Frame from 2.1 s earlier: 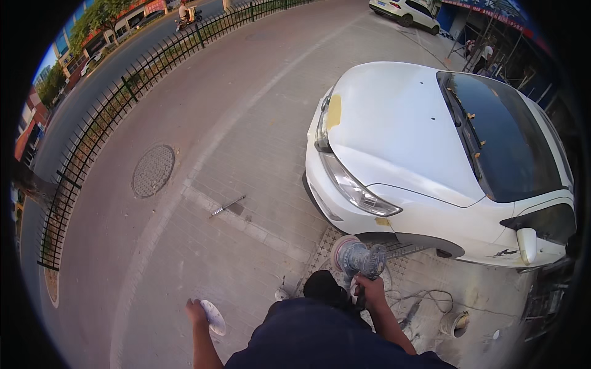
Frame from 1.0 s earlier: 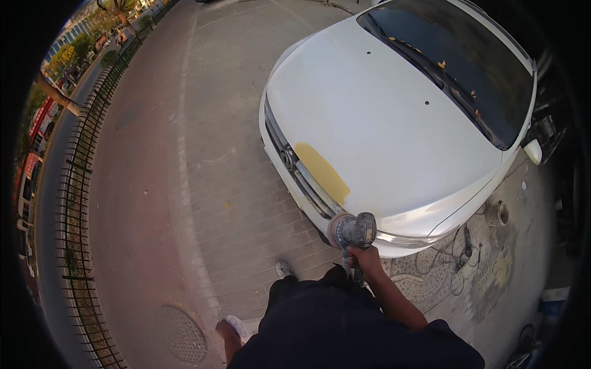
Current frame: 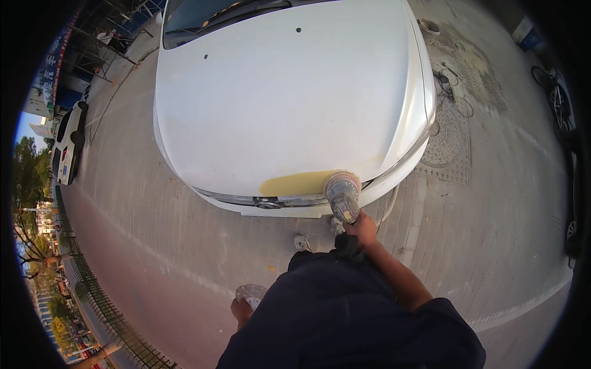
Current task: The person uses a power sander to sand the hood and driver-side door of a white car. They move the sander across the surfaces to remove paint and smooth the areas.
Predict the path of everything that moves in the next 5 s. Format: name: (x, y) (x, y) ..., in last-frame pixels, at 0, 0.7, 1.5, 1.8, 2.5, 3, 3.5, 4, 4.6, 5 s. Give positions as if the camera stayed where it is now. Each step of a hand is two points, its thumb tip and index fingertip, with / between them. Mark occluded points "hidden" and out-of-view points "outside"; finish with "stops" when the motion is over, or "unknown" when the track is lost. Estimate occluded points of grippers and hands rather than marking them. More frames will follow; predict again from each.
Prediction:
pair of round sanding discs: (251, 295) (235, 274) (235, 269) (235, 270) (225, 251) (274, 152) (279, 128) (280, 123) stops
left hand: (242, 299)/(241, 300) (229, 278)/(229, 280) (227, 272)/(227, 272) (229, 275)/(228, 275) (214, 242)/(217, 242) (271, 134)/(275, 135) (281, 115)/(276, 116) (283, 110)/(279, 115) (281, 108)/(279, 111) (280, 107)/(278, 110)
right hand: (344, 224)/(351, 213) (334, 219)/(343, 215) (327, 215)/(337, 215) (329, 211)/(338, 211) (330, 218)/(337, 218) (325, 219)/(331, 221) (322, 222)/(326, 221) (320, 214)/(321, 217) stops

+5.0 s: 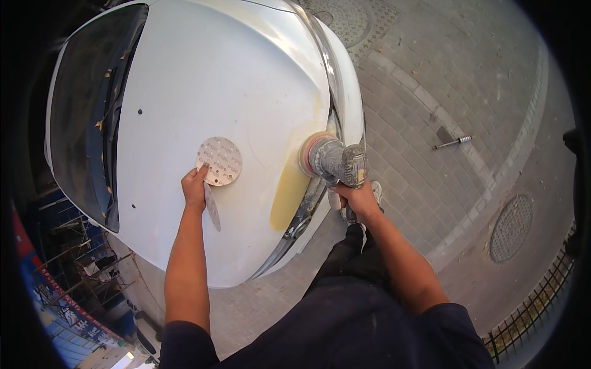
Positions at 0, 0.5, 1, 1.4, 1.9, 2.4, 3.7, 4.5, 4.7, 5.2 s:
grey power sander: (333, 161) (338, 162) (339, 168) (335, 174) (344, 175) (341, 190) (298, 209) (299, 197) (304, 169) (300, 200)
pair of round sanding discs: (217, 174) (216, 174) (216, 175) (215, 175) (220, 175) (222, 173) (227, 170) stops
left hand: (206, 165)/(209, 168) (205, 166)/(208, 167) (204, 166)/(207, 168) (204, 166)/(207, 167) (209, 165)/(213, 169) (211, 161)/(215, 165) (214, 157)/(217, 166) stops
right hand: (334, 190)/(338, 190) (337, 190)/(340, 190) (337, 195)/(339, 195) (340, 198)/(341, 200) (363, 192)/(355, 195) (355, 209)/(347, 210) (304, 235)/(312, 224) (306, 225)/(315, 216) (309, 198)/(318, 199) (306, 226)/(315, 218)

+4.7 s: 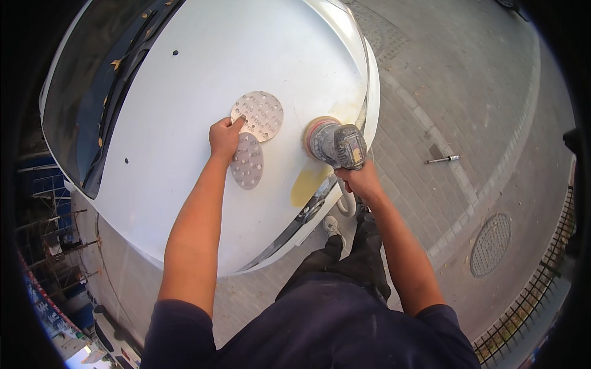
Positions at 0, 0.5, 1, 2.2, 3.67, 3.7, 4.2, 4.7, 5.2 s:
grey power sander: (335, 145) (324, 177) (310, 209) (355, 147) (330, 194) (331, 191) (339, 188) (353, 162) (361, 139)
right hand: (337, 173)/(343, 177) (329, 203)/(335, 197) (323, 231)/(324, 221) (353, 174)/(357, 176) (331, 214)/(335, 215) (330, 215)/(334, 216) (336, 212)/(339, 213) (348, 187)/(351, 190) (357, 164)/(362, 168)

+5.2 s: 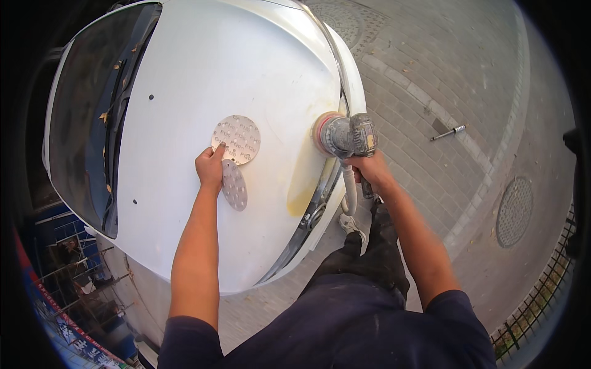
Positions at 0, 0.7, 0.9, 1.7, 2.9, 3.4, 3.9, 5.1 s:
grey power sander: (345, 137) (332, 143) (333, 139) (328, 161) (307, 187) (308, 199) (305, 218) (299, 234)
right hand: (347, 162)/(353, 166) (339, 167)/(344, 170) (339, 164)/(344, 166) (332, 189)/(339, 190) (308, 216)/(316, 215) (311, 225)/(317, 222) (307, 243)/(318, 236) (301, 258)/(309, 249)

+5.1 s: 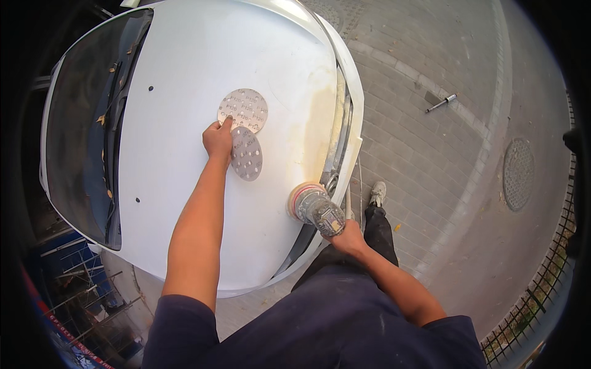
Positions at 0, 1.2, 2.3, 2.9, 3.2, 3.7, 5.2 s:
grey power sander: (316, 208) (325, 195) (331, 193) (324, 187) (328, 177) (315, 208) (319, 193)
right hand: (322, 233)/(328, 223) (323, 219)/(326, 219) (326, 215)/(329, 216) (321, 213)/(324, 213) (327, 202)/(330, 204) (315, 234)/(320, 232) (321, 220)/(327, 224)

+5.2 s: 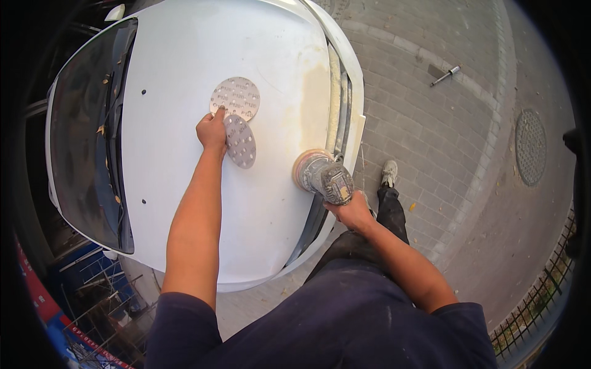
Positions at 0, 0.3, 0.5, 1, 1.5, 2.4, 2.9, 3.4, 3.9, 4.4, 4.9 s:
grey power sander: (323, 176) (325, 186) (320, 186) (319, 190) (321, 187) (333, 171) (330, 174) (328, 162) (331, 168) (322, 152) (324, 148)
right hand: (328, 204)/(335, 207) (327, 215)/(331, 212) (324, 214)/(328, 213) (322, 219)/(326, 212) (324, 215)/(327, 214) (338, 199)/(341, 194) (335, 202)/(341, 196) (336, 193)/(341, 185) (337, 195)/(342, 185) (331, 183)/(337, 175) (334, 175)/(342, 168)

